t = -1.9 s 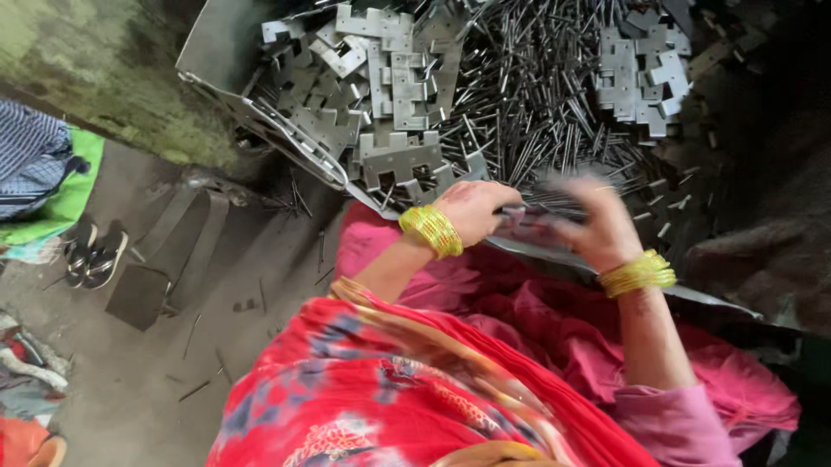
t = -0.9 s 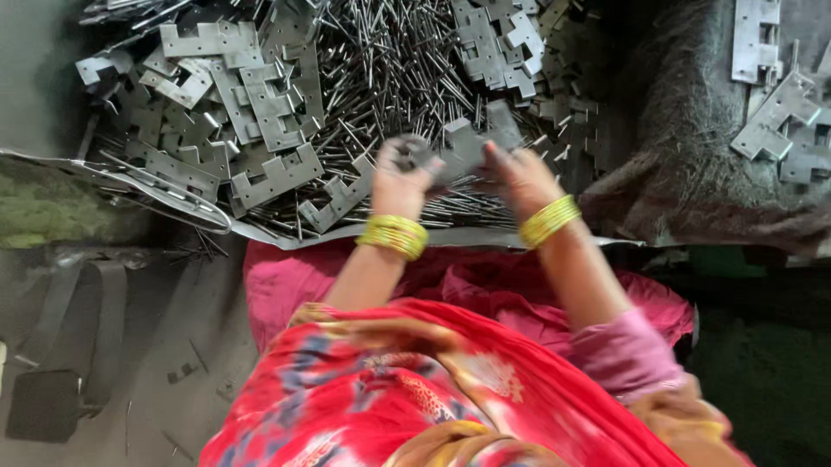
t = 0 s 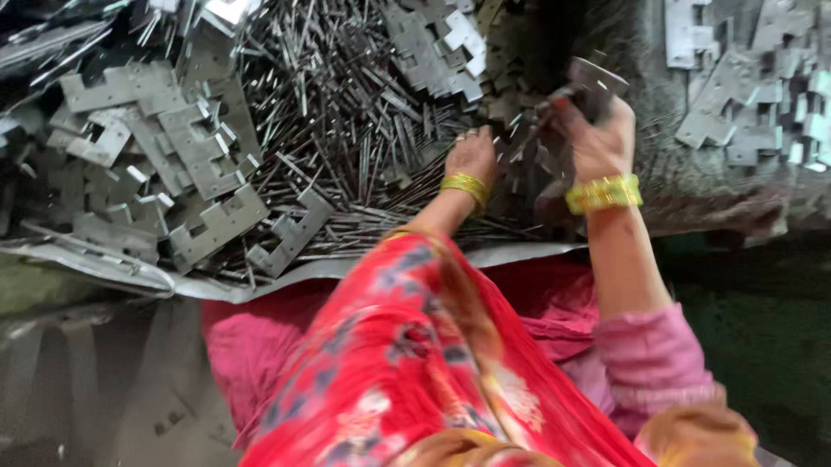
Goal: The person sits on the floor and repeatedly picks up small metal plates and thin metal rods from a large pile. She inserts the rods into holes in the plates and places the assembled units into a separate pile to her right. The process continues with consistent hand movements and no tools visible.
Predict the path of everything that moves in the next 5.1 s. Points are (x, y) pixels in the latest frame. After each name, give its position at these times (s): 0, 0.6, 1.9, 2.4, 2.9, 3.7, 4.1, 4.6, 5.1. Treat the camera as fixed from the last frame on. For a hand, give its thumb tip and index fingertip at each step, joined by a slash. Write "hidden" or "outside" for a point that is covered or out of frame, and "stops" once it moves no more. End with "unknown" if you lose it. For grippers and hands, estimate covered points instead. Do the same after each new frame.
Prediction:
notched steel hinge plate: (587, 91) (436, 192) outside outside outside outside outside outside hidden
notched steel hinge plate: (291, 233) (291, 233) (256, 254) (311, 223) (380, 197) (626, 216) (669, 235) (672, 313) (580, 265)
left hand: (485, 149)/(484, 144) (405, 183)/(395, 170) (316, 195)/(299, 189) (289, 213)/(283, 187) (309, 238)/(297, 224) (525, 151)/(501, 138) (531, 165)/(511, 159) (449, 171)/(427, 162) (357, 137)/(351, 137)
right hand: (557, 98)/(559, 90) (473, 152)/(444, 156) outside (370, 215)/(343, 230) (408, 204)/(404, 192) (640, 190)/(624, 189) (688, 215)/(663, 207) (685, 263)/(663, 250) (593, 227)/(576, 216)

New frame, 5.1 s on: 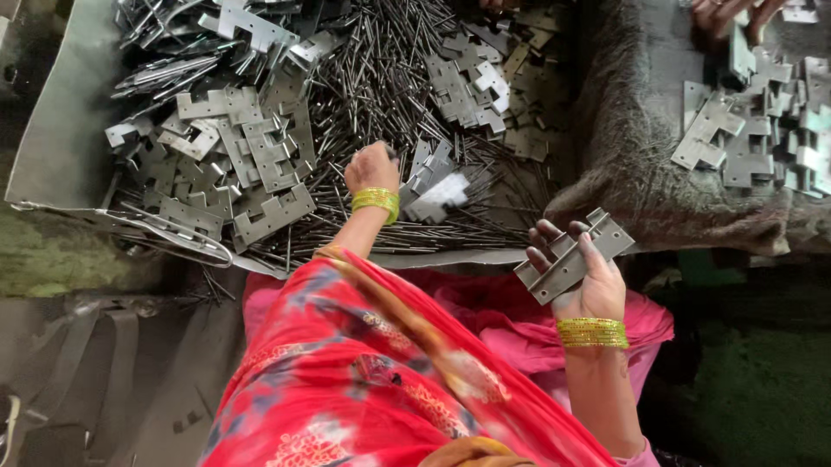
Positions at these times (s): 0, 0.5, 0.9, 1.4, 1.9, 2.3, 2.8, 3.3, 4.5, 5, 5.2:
notched steel hinge plate: (574, 257) (585, 260) (517, 244) (443, 227) (425, 238) (683, 69) (680, 64) (680, 64) hidden hidden hidden
notched steel hinge plate: (273, 217) (273, 217) (273, 217) (273, 217) (273, 217) (263, 212) (451, 163) (458, 194) (434, 216) (424, 202) (401, 238)
small steel hinge leaf: (438, 196) (463, 194) (372, 205) (434, 218) (425, 234) (695, 68) hidden hidden hidden hidden hidden
left hand: (397, 164)/(392, 164) (454, 160)/(444, 154) (360, 207)/(350, 178) (423, 226)/(416, 213) (398, 240)/(404, 224) (315, 198)/(301, 185) (416, 180)/(408, 162) (393, 202)/(384, 199) (439, 186)/(440, 165) (414, 230)/(414, 222) (392, 232)/(395, 217)
right hand: (588, 235)/(574, 226) (592, 242)/(579, 235) (525, 227)/(515, 219) (463, 193)/(450, 192) (449, 260)/(446, 243) (670, 85)/(707, 82) (469, 160)/(456, 170) (469, 159)/(486, 149) (464, 167)/(432, 183) (424, 182)/(438, 171) (420, 232)/(425, 210)

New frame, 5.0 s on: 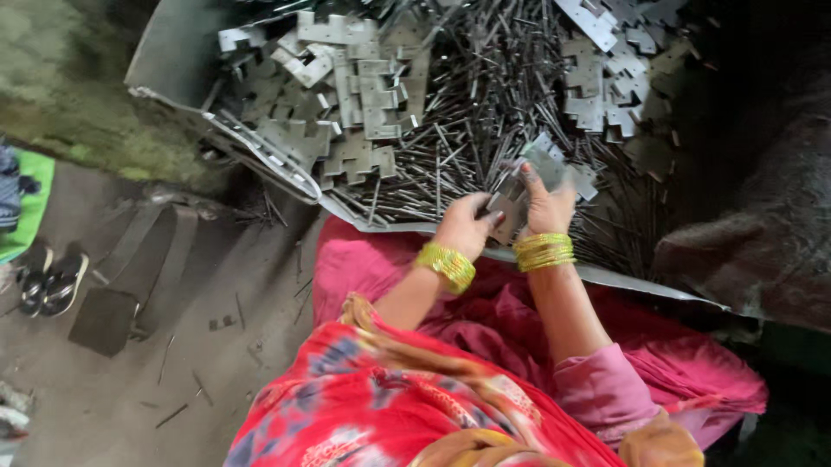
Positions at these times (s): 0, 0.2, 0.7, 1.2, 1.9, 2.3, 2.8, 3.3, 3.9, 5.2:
notched steel hinge plate: (526, 188) (490, 221) outside outside outside outside outside outside hidden hidden
notched steel hinge plate: (357, 161) (357, 161) (436, 164) (549, 168) (595, 135) (666, 206) (689, 223) (629, 210) (522, 196) outside
left hand: (497, 214)/(497, 205) (474, 210)/(480, 196) (354, 152)/(356, 148) (483, 198)/(506, 190) (506, 144)/(508, 142) (545, 161)/(542, 162) (580, 182)/(578, 180) (546, 142)/(540, 141) (509, 206)/(508, 199) (468, 122)/(457, 119)
right hand: (522, 165)/(535, 156) (501, 217)/(511, 195) (828, 106)/outside (547, 151)/(525, 141) (570, 157)/(574, 149) (669, 190)/(659, 184) (689, 202)/(683, 194) (613, 184)/(589, 181) (538, 182)/(550, 168) (703, 138)/(711, 137)

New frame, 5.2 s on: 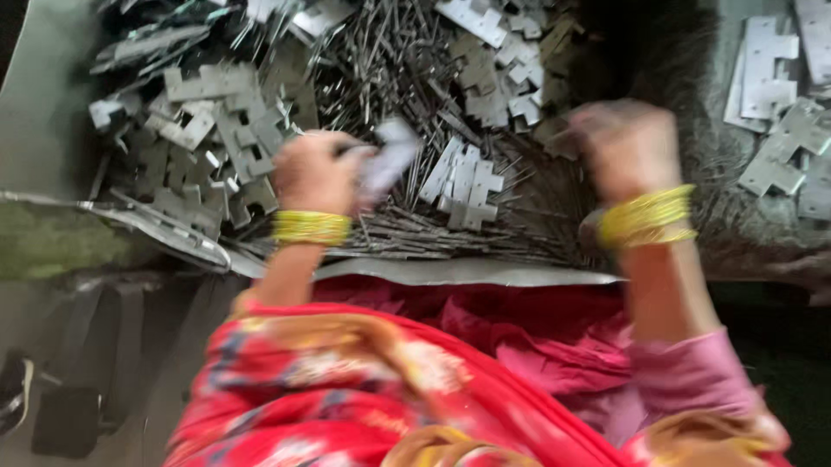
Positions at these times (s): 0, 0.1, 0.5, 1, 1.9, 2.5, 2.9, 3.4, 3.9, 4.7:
notched steel hinge plate: (386, 158) (444, 188) (463, 197) (568, 113) (418, 248) (437, 185) (770, 54) (755, 66) stops
notched steel hinge plate: (249, 140) (249, 140) (249, 140) (249, 140) (249, 140) (266, 149) (276, 154) (289, 161) (478, 190) (625, 161)
left hand: (364, 158)/(354, 157) (425, 174)/(421, 177) (349, 213)/(351, 212) (490, 177)/(488, 180) (417, 233)/(406, 223) (339, 170)/(339, 176) (288, 161)/(304, 145) (304, 177)/(292, 164) (384, 198)/(375, 187) (440, 175)/(435, 176)
right hand: (593, 127)/(601, 124) (497, 171)/(485, 170) (489, 146)/(499, 147) (567, 137)/(589, 135) (451, 190)/(427, 190) (467, 213)/(469, 197) (760, 81)/(815, 70) (408, 208)/(404, 199) (502, 132)/(520, 140) (638, 139)/(623, 135)

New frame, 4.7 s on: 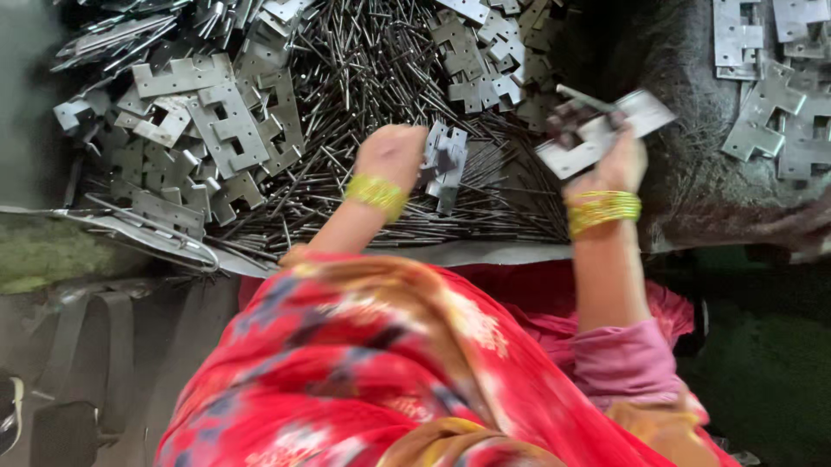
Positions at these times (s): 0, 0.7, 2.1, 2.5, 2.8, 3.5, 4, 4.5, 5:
notched steel hinge plate: (605, 134) (489, 172) (727, 66) (730, 5) (745, 6) stops
notched steel hinge plate: (229, 127) (229, 127) (216, 122) (346, 148) (438, 173) (479, 150) (560, 133) (466, 175) (412, 219)
left hand: (419, 155)/(415, 156) (469, 137)/(465, 130) (245, 144)/(240, 143) (319, 130)/(315, 124) (404, 145)/(413, 138) (429, 166)/(424, 168) (431, 162)/(417, 156) (440, 199)/(427, 173) (387, 218)/(397, 202)
right hand: (620, 109)/(605, 106) (515, 143)/(486, 145) (719, 81)/(762, 71) (727, 23)/(790, 4) (445, 185)/(426, 160) (493, 161)/(493, 160) (562, 110)/(561, 108) (485, 141)/(456, 144) (435, 216)/(436, 194)

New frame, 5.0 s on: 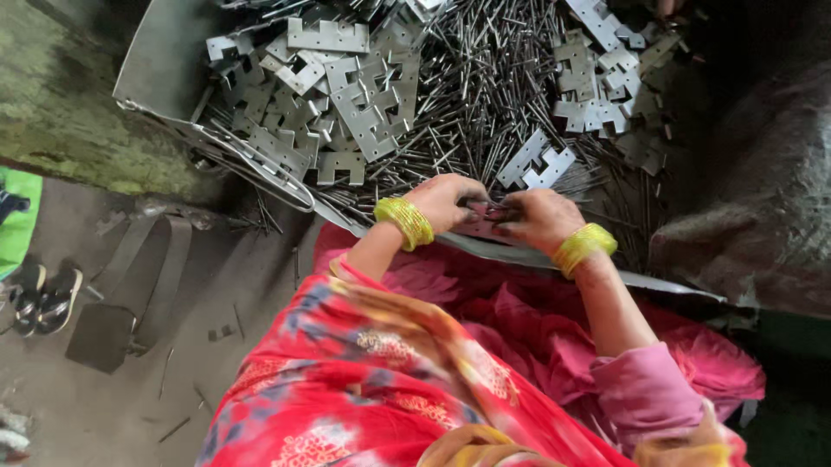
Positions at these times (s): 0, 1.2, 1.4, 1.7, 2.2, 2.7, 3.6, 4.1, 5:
notched steel hinge plate: (487, 221) outside hidden hidden hidden hidden hidden hidden hidden
notched steel hinge plate: hidden (402, 196) (499, 158) (478, 190) (500, 172) (737, 55) (610, 179) (559, 187) (814, 60)
small steel hinge leaf: (551, 170) (551, 170) (551, 170) (551, 170) (551, 170) (554, 151) (543, 162) (554, 179) (830, 57)
left hand: (466, 214)/(477, 201) (372, 197)/(372, 173) (459, 150)/(465, 135) (462, 171)/(457, 160) (416, 204)/(424, 200) (539, 172)/(535, 170) (516, 156)/(515, 160) (556, 165)/(539, 146) (393, 135)/(394, 117)
right hand: (508, 222)/(512, 202) outside (693, 126)/(771, 55) (487, 205)/(479, 186) (514, 99)/(530, 94) (711, 49)/(728, 47) (600, 169)/(604, 157) (574, 161)/(562, 158) (806, 74)/outside

